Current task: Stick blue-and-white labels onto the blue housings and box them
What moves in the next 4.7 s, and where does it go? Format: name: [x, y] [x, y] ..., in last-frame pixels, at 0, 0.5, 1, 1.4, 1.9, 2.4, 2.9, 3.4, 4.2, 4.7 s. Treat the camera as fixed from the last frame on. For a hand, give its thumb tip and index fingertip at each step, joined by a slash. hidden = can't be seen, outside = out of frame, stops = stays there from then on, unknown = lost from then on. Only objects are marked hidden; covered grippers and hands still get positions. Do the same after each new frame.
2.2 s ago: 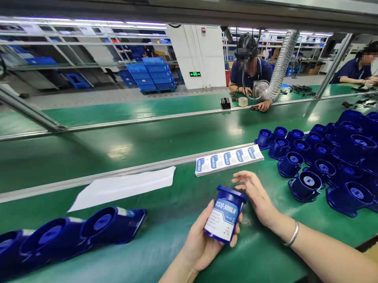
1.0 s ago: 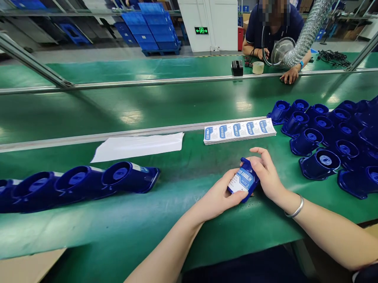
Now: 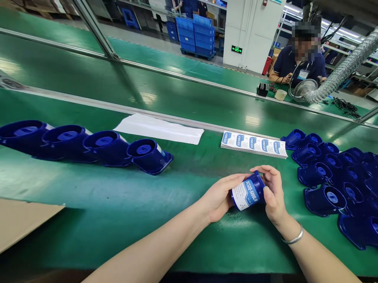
blue housing with label: [248, 192] [249, 190] [250, 188] [245, 194] [247, 196] [249, 190] [249, 196] [251, 196] [250, 200] [267, 183]
left hand: [247, 176]/[252, 175] [254, 181]/[254, 175] [257, 189]/[254, 176] [250, 177]/[250, 179] [255, 182]/[252, 185] [258, 200]/[254, 185] [255, 183]/[255, 185] [256, 185]/[256, 187] [261, 198]/[257, 185] [264, 229]/[266, 180]
right hand: [264, 188]/[262, 170] [267, 186]/[260, 170] [267, 183]/[261, 169] [260, 193]/[257, 173] [259, 193]/[256, 172] [260, 187]/[258, 168] [257, 177]/[253, 166] [259, 176]/[250, 170] [253, 183]/[250, 171] [278, 166]/[269, 158]

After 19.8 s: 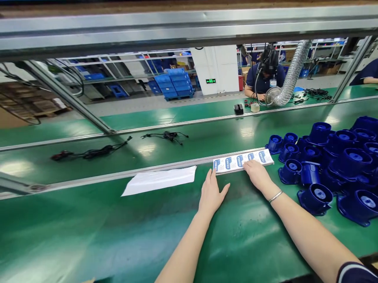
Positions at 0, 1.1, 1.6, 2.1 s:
strip of blue-and-white labels: [242, 160] [246, 164] [247, 164] [231, 188]
left hand: [227, 184]/[215, 169] [218, 175]/[219, 169] [219, 174]/[211, 163] [193, 175]/[210, 178]
right hand: [246, 169]/[243, 171] [243, 167]/[239, 169] [239, 168]/[241, 171] [232, 199]/[233, 197]

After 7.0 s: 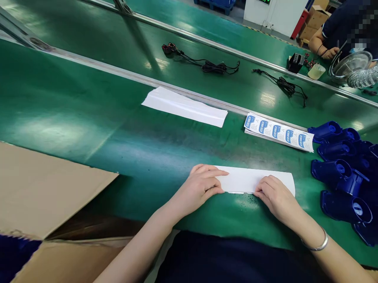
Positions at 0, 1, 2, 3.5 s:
strip of blue-and-white labels: [251, 181] [244, 175] [244, 176] [239, 175]
left hand: [223, 187]/[218, 194] [224, 177]/[217, 185] [225, 178]/[217, 184] [218, 176]/[212, 182]
right hand: [256, 192]/[258, 195] [265, 184]/[268, 189] [266, 188]/[269, 193] [276, 193]/[278, 197]

